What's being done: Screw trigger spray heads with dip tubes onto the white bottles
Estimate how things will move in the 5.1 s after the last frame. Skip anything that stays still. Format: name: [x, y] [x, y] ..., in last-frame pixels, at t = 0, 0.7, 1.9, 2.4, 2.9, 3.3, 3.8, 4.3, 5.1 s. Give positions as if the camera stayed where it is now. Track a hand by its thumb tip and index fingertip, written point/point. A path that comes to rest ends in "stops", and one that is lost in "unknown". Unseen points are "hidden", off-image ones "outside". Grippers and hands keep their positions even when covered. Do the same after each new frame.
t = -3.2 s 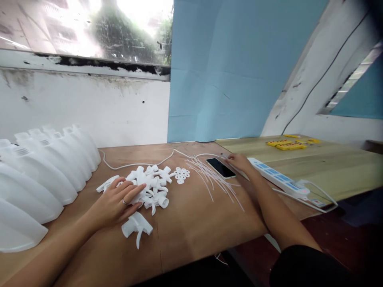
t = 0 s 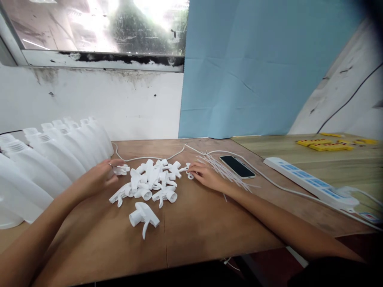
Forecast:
white trigger spray head: [141, 191] [172, 220] [168, 208] [171, 209] [167, 211] [169, 203] [170, 207] [172, 208] [168, 210]
white trigger spray head: [144, 216] [138, 229] hidden hidden hidden [133, 201] stops
left hand: [118, 174]/[124, 166] [150, 264]/[167, 227] [161, 207]/[167, 195] [157, 210]/[168, 205] [159, 210]/[167, 200] [164, 213]/[171, 198] [164, 213]/[168, 198] [165, 216]/[167, 208] [166, 217]/[169, 208]
right hand: [191, 172]/[186, 174] [188, 178]/[182, 180] [184, 184]/[178, 184] [184, 186]/[177, 187] [184, 186]/[178, 187] [183, 186]/[176, 188] [175, 209]/[168, 207] [174, 221]/[170, 205] [174, 214]/[170, 208]

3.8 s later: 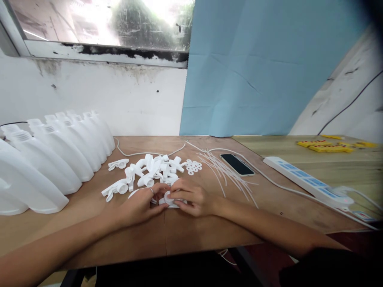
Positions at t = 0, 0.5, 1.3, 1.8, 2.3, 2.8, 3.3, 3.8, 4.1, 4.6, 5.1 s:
translucent dip tube: hidden hidden hidden hidden hidden hidden [218, 157] [205, 141] [194, 155] [190, 157] [185, 181]
left hand: [164, 205]/[169, 191] [165, 208]/[167, 201] stops
right hand: [176, 201]/[168, 199] [174, 213]/[170, 197] [174, 207]/[170, 201] [174, 207]/[172, 202] [186, 185]/[180, 179] [208, 165]/[203, 161] [214, 149]/[210, 140] [177, 170]/[176, 179] [170, 181]/[172, 190] [167, 190]/[171, 194] [170, 194]/[174, 198]

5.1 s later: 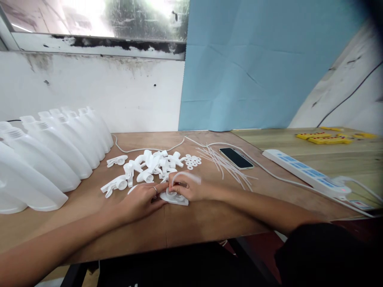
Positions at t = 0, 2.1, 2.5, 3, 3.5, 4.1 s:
white trigger spray head: [175, 197] [242, 73] [271, 61] [243, 72] [242, 74] [197, 97]
white plastic bottle: hidden [102, 128] [133, 139] [131, 146] [133, 147] [162, 167]
translucent dip tube: [184, 175] [195, 98] [209, 105] [194, 114] [195, 113] hidden
left hand: [165, 199]/[169, 194] [110, 133]/[86, 89] [142, 144]/[144, 126] [137, 151]/[141, 135] [141, 155]/[146, 134] [177, 164]/[174, 131]
right hand: [170, 188]/[174, 192] [237, 84]/[252, 78] [278, 56]/[283, 66] [249, 65]/[255, 75] [248, 67]/[254, 76] [206, 94]/[208, 99]

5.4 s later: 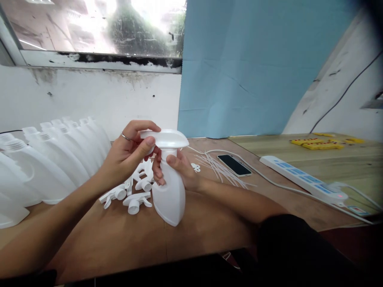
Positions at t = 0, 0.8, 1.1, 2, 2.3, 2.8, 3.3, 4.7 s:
white trigger spray head: [166, 140] [166, 143] [165, 143] [167, 146] [167, 147] [167, 148] [167, 146] [184, 102]
white plastic bottle: [169, 191] [167, 195] [167, 195] [168, 197] [167, 200] [169, 199] [168, 198] [177, 131]
left hand: [156, 141]/[158, 132] [155, 141]/[159, 133] [154, 142]/[159, 134] [154, 144]/[157, 139] [156, 141]/[159, 140] [137, 128]/[138, 115] unknown
right hand: [169, 151]/[158, 160] [170, 158]/[157, 161] [171, 157]/[157, 161] [175, 157]/[160, 165] [177, 158]/[161, 164] [177, 163]/[156, 165] [170, 162]/[154, 166] [178, 117]/[179, 108]

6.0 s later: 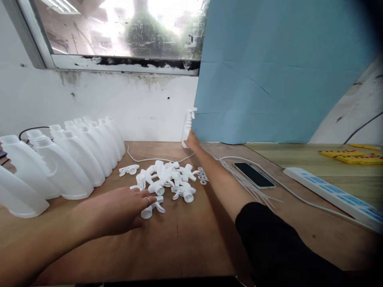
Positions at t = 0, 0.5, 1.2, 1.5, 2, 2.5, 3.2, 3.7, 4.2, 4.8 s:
white trigger spray head: [152, 206] [178, 227] [194, 210] stops
small white ring gasket: hidden hidden hidden [205, 170] [187, 207] hidden hidden hidden hidden hidden
left hand: [143, 220]/[156, 204] [166, 240]/[177, 236] [185, 219]/[191, 203] [185, 217]/[189, 210] [184, 217]/[188, 204] [185, 224]/[187, 208] [182, 216]/[185, 208] [177, 215]/[187, 206] [179, 216]/[188, 203] [180, 217]/[189, 202]
right hand: [185, 141]/[190, 132] [190, 138]/[191, 133] [204, 177]/[203, 180] [208, 173]/[203, 173] [196, 220]/[190, 213] [194, 224]/[190, 211] [194, 224]/[189, 208] [219, 164]/[218, 167] [225, 169]/[222, 164] [226, 171]/[224, 168]

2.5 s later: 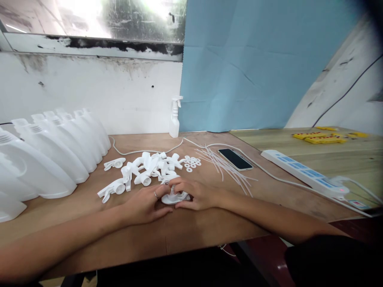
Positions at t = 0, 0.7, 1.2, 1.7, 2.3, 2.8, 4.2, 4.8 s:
translucent dip tube: hidden hidden hidden hidden hidden [225, 164] [164, 144] [163, 148]
left hand: [170, 209]/[172, 194] [167, 202]/[170, 194] [163, 201]/[172, 192] [165, 203]/[173, 190] [165, 203]/[173, 188] [166, 203]/[173, 187] [166, 204]/[160, 202] [166, 204]/[160, 203]
right hand: [178, 207]/[173, 196] [178, 207]/[172, 193] [203, 151]/[203, 154] [210, 156]/[207, 152] [211, 158]/[209, 155] [214, 147]/[210, 140] [164, 163]/[179, 173] [162, 164]/[177, 176]

